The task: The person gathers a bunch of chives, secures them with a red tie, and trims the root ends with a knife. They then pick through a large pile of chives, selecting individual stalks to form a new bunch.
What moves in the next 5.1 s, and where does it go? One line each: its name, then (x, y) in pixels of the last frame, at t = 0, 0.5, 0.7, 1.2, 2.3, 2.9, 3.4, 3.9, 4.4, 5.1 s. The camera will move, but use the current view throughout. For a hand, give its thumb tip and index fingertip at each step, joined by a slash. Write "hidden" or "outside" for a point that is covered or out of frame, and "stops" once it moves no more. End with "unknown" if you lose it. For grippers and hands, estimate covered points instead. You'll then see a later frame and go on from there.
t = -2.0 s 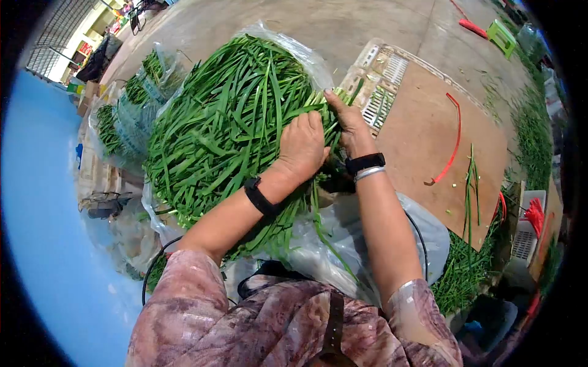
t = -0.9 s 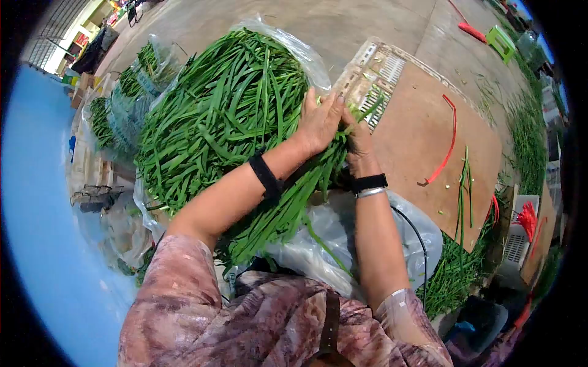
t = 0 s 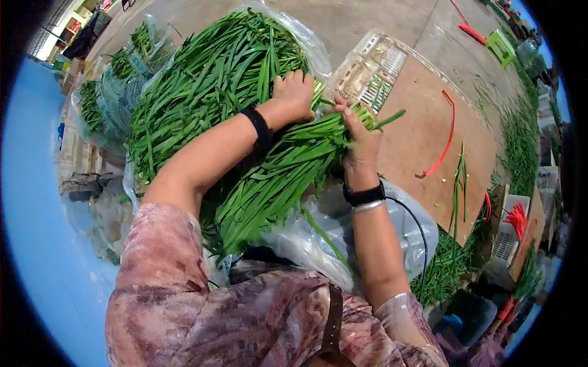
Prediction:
bunch of green chives: (292, 167) (269, 291) (330, 292) (364, 266) hidden (440, 310) (503, 330) (506, 321) (446, 283) (442, 298)
left hand: (312, 115)/(305, 82) (307, 114)/(308, 82) (307, 112)/(307, 84) (466, 157)/(470, 116) unknown
right hand: (344, 109)/(349, 101) (301, 337)/(303, 330) (442, 315)/(451, 290) (499, 247)/(496, 219) unknown

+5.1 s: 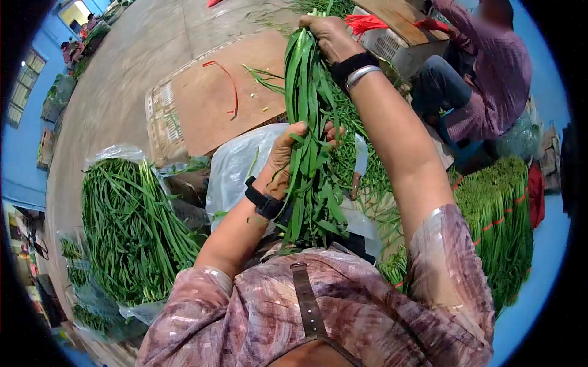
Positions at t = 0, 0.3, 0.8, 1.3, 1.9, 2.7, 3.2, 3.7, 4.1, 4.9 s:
bunch of green chives: (311, 128) (315, 126) (324, 123) (322, 120) (336, 112) (319, 135) (322, 136) (327, 142) (329, 144) (328, 149)
left hand: (300, 124)/(327, 123) (307, 121)/(343, 113) (331, 129)/(343, 129) (328, 128)/(345, 117) (330, 145)/(336, 133) (302, 164)/(324, 163) (301, 171)/(323, 161) (308, 169)/(330, 177) (312, 169)/(331, 180) (315, 179)/(330, 171)
right hand: (298, 19)/(298, 26) (306, 17)/(305, 22) (317, 20)/(315, 26) (342, 22)/(338, 25) (402, 82)/(381, 86) (388, 104)/(387, 98) (383, 102)/(381, 92) (381, 94)/(381, 93) (370, 104)/(378, 97) (375, 102)/(380, 97)

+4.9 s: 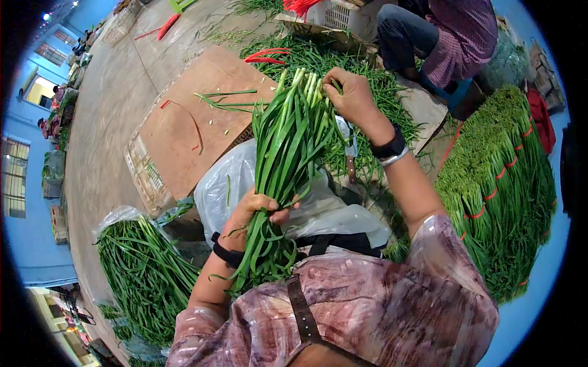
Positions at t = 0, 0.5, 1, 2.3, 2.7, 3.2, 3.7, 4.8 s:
left hand: (273, 204)/(293, 185) (274, 206)/(296, 196) (257, 202)/(293, 198) (258, 203)/(287, 203) (252, 203)/(285, 201) (261, 203)/(287, 205) (256, 205)/(292, 202) (270, 205)/(294, 201)
right hand: (321, 90)/(327, 82) (327, 81)/(327, 76) (331, 107)/(327, 95) (327, 92)/(327, 89) (347, 78)/(342, 79) (332, 89)/(331, 88) stops

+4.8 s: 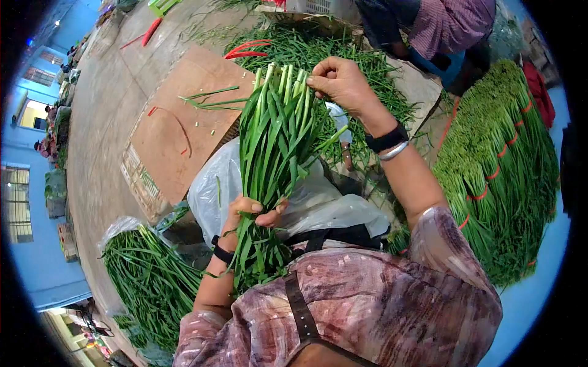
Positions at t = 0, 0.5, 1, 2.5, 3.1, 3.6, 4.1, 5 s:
bunch of green chives: (273, 161) (272, 160) (268, 161) (276, 167) (259, 133) (298, 120) (286, 128) (239, 157)
left hand: (256, 205)/(282, 198) (250, 205)/(280, 199) (246, 205)/(278, 199) (273, 208)/(284, 183) (265, 176)/(269, 133) (293, 165)/(265, 104) (282, 180)/(258, 129) (226, 204)/(219, 187)
right hand: (308, 78)/(313, 78) (311, 79)/(314, 74) (342, 58)/(342, 51) (332, 51)/(334, 44) (336, 133)/(298, 124) (295, 121)/(285, 108) (291, 120)/(274, 114) (322, 147)/(314, 132)

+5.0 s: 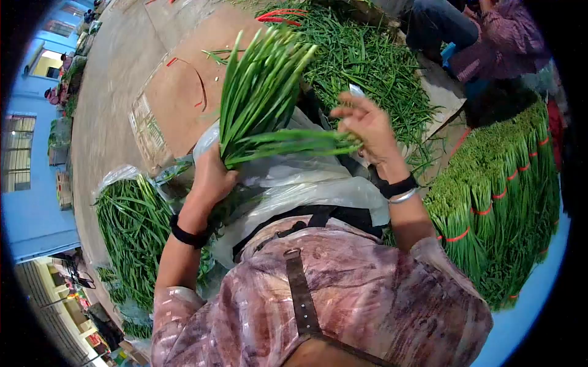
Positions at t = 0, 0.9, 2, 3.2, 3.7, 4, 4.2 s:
bunch of green chives: (257, 115) (261, 142) (254, 142) (259, 145) (265, 154) (269, 192) (272, 192)
left hand: (235, 161)/(230, 142) (234, 182)/(235, 166) (241, 186)/(241, 168) (230, 186)/(228, 166) (221, 190)/(216, 170) (220, 188)/(217, 176) (223, 190)/(217, 175)
right hand: (346, 120)/(340, 104) (328, 141)/(322, 128) (322, 162)/(324, 155) (382, 120)/(377, 118) (329, 161)/(313, 153) (319, 154)/(323, 153) (320, 150)/(325, 146)

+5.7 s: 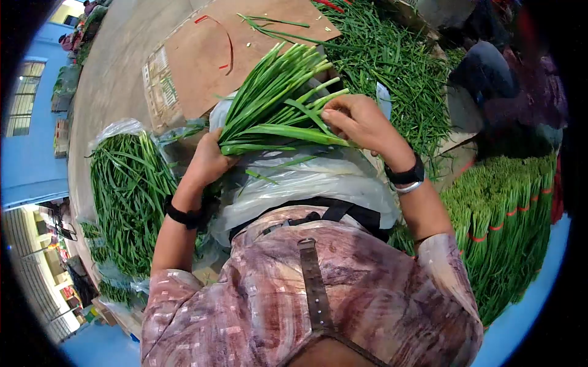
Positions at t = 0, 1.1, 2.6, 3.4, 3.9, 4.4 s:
left hand: (239, 152)/(238, 136) (237, 157)/(239, 141) (238, 164)/(244, 145) (243, 163)/(250, 144) (240, 164)/(245, 145) (243, 159)/(244, 135)
right hand: (326, 120)/(328, 115) (312, 117)/(319, 115) (321, 78)/(312, 69) (336, 76)/(336, 71) (333, 83)/(333, 80) (341, 83)/(340, 80)

